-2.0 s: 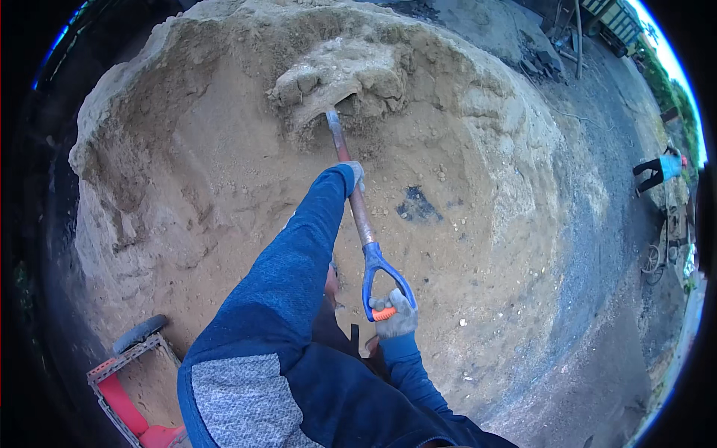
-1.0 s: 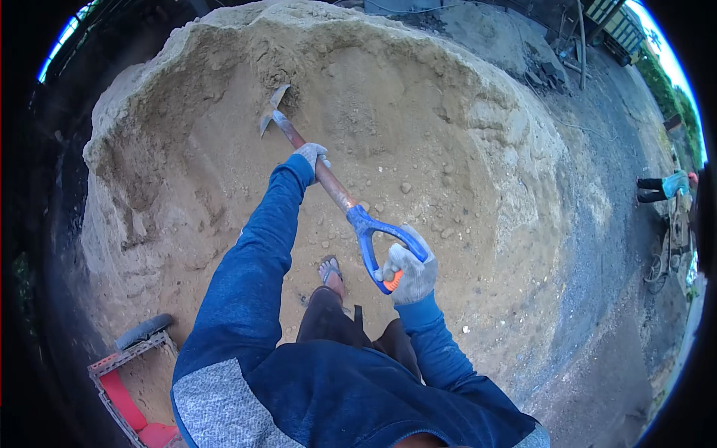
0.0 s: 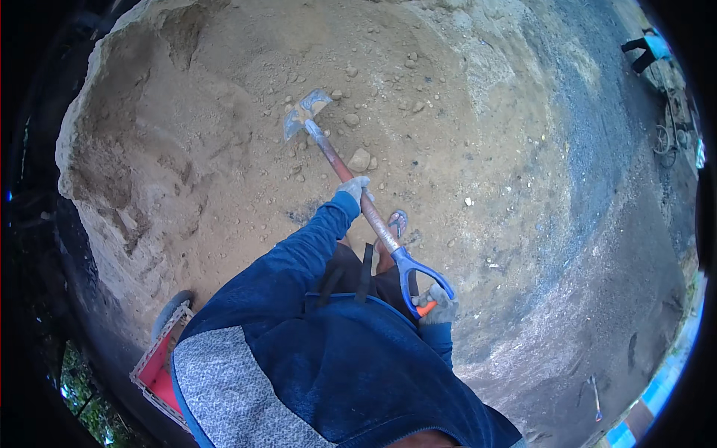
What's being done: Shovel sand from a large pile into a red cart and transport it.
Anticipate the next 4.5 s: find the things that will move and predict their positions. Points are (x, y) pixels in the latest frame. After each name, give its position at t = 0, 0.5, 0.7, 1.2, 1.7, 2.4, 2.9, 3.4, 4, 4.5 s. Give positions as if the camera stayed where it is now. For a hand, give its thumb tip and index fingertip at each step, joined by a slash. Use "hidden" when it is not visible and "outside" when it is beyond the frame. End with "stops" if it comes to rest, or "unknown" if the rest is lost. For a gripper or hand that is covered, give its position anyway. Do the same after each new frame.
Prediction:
shovel with blue and orange handle: (358, 196) (385, 230) (374, 141) (389, 218) (416, 230) (397, 202) (361, 188) (367, 228) (379, 241) (397, 233)
bunch of tan stones: (356, 151) (368, 185) (375, 189) stops
left hand: (366, 181)/(366, 187) (397, 230)/(395, 235) (386, 147)/(377, 149) (412, 219)/(411, 219) (417, 230)/(412, 229) (404, 200)/(393, 196) (362, 172)/(357, 178) (368, 215)/(368, 220) (387, 232)/(383, 236) (399, 217)/(403, 216)
right hand: (435, 288)/(435, 284) (420, 328)/(419, 334) (404, 231)/(402, 236) (431, 315)/(430, 317) (426, 321)/(424, 327) (417, 292)/(414, 292) (419, 277)/(421, 276) (436, 296)/(439, 295) (448, 316)/(450, 316) (445, 325)/(445, 329)

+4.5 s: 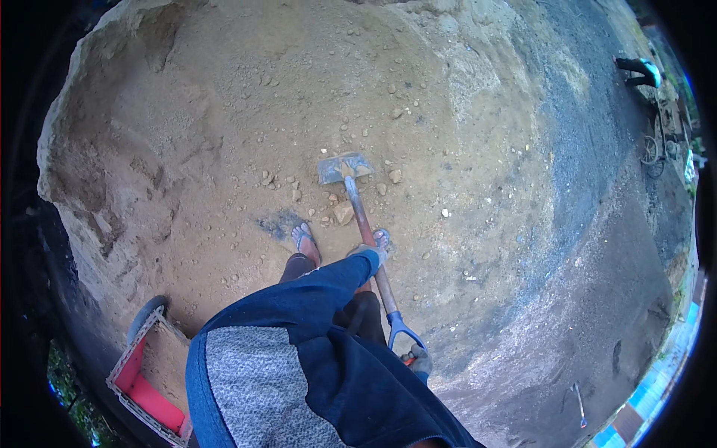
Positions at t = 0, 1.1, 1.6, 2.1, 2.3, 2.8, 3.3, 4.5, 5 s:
shovel with blue and orange handle: (372, 249) (366, 239) (387, 287) (369, 291) (394, 312) (419, 181) (373, 312) (360, 314) (469, 311)
bunch of tan stones: (345, 204) (345, 204) (367, 230) (359, 233) (364, 240) (377, 260) (360, 249) (367, 232) (367, 232)
left hand: (377, 231)/(381, 230) (365, 220)/(357, 223) (396, 281)/(394, 283) (382, 281)/(377, 285) (413, 316)/(406, 317) (425, 202)/(415, 203) (388, 303)/(380, 301) (344, 264)/(343, 269) (471, 299)/(472, 305)
right hand: (417, 347)/(417, 350) (412, 326)/(411, 329) (467, 354)/(472, 351) (434, 354)/(436, 351) (444, 396)/(444, 399) (418, 243)/(415, 243) (378, 398)/(375, 397) (431, 391)/(441, 379) (533, 364)/(536, 363)

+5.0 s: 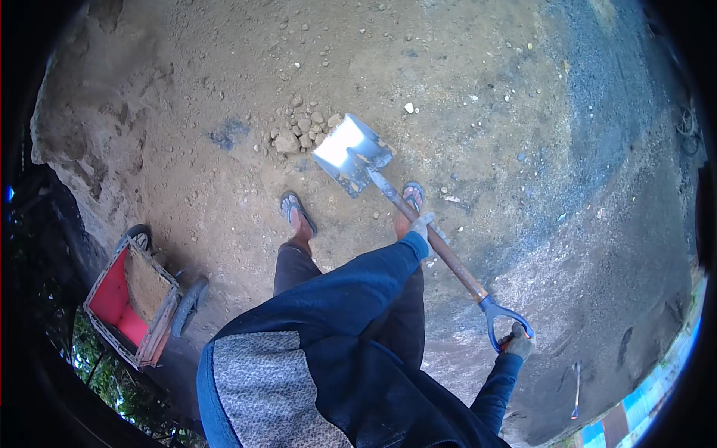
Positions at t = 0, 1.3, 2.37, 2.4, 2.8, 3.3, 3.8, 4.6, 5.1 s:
shovel with blue and orange handle: (426, 231) (368, 219) (260, 394) (259, 378) (268, 261) (257, 158) (210, 143) (301, 155) (308, 113)
bunch of tan stones: (303, 130) (250, 183) hidden hidden hidden hidden hidden hidden hidden
left hand: (432, 214)/(432, 223) (356, 194)/(361, 201) (255, 378)/(259, 373) (256, 368)/(260, 363) (264, 236)/(270, 238) (270, 137)/(276, 139) (216, 128)/(220, 129) (303, 142)/(307, 149) (310, 95)/(306, 102)
right hand: (515, 326)/(520, 325) (490, 267)/(497, 263) (252, 401)/(248, 389) (250, 384)/(248, 372) (324, 254)/(339, 237) (343, 145)/(354, 139) (245, 93)/(250, 86) (429, 222)/(434, 223) (385, 172)/(394, 173)

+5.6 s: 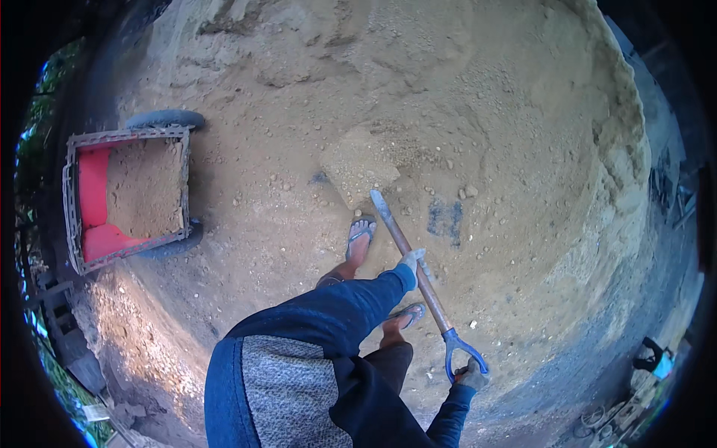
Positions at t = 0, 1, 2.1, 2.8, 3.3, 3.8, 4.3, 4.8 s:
shovel with blue and orange handle: (411, 261) (431, 277) (409, 250) (388, 236) (467, 244) (403, 238) (251, 230) (474, 309)
left hand: (422, 250)/(421, 257) (445, 274)/(443, 282) (417, 237)/(418, 248) (379, 212)/(385, 220) (478, 238)/(477, 247) (417, 228)/(418, 236) (231, 195)/(240, 202) (493, 312)/(488, 319)
right hand: (471, 359)/(476, 359) (471, 371)/(475, 372) (491, 326)/(496, 325) (492, 300)/(494, 298) (518, 330)/(519, 333) (503, 315)/(508, 314) (342, 269)/(346, 252) (495, 407)/(494, 408)

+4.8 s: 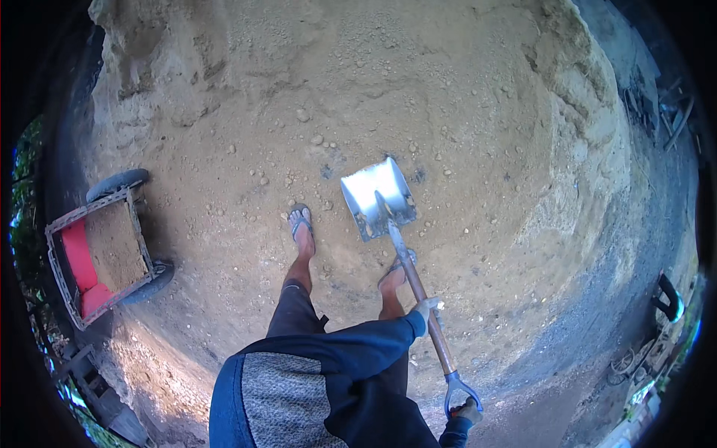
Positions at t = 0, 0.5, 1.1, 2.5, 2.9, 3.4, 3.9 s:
shovel with blue and orange handle: (420, 296) (390, 215) (175, 255) (428, 224) (338, 246) (123, 282) (248, 329)
left hand: (439, 297)/(436, 306) (402, 202)/(399, 210) (168, 240)/(178, 244) (441, 224)/(438, 231) (346, 234)/(348, 235) (126, 251)/(133, 254) (237, 325)/(241, 327)
right hand: (469, 399)/(469, 400) (447, 312)/(453, 313) (266, 264)/(271, 259) (450, 333)/(453, 335) (441, 324)/(444, 324) (140, 288)/(146, 287) (267, 287)/(253, 239)

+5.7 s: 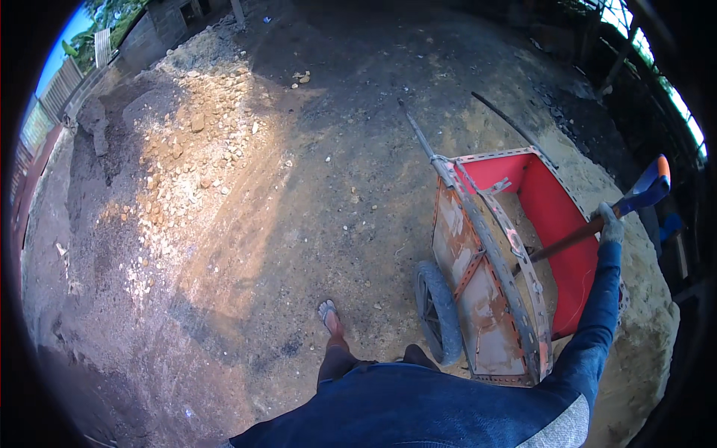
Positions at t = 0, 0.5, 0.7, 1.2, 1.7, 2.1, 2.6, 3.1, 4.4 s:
red two-wheeled cart: (515, 263) (515, 263) (515, 263) (515, 263) (514, 268) (516, 257) (521, 253) (520, 243) (473, 130)
left hand: (279, 380)/(283, 381) (290, 175)/(290, 179) (319, 139)/(319, 144) (302, 137)/(301, 141) (446, 95)/(444, 98) (476, 113)/(483, 112) (467, 121)/(465, 119) (470, 119)/(468, 114) (452, 68)/(451, 66)
right hand: (603, 205)/(603, 207) (489, 181)/(493, 185) (411, 174)/(417, 180) (405, 147)/(402, 158) (409, 152)/(405, 160) (400, 144)/(398, 146) (387, 147)/(383, 147) (388, 154)/(388, 154) (377, 82)/(378, 86)

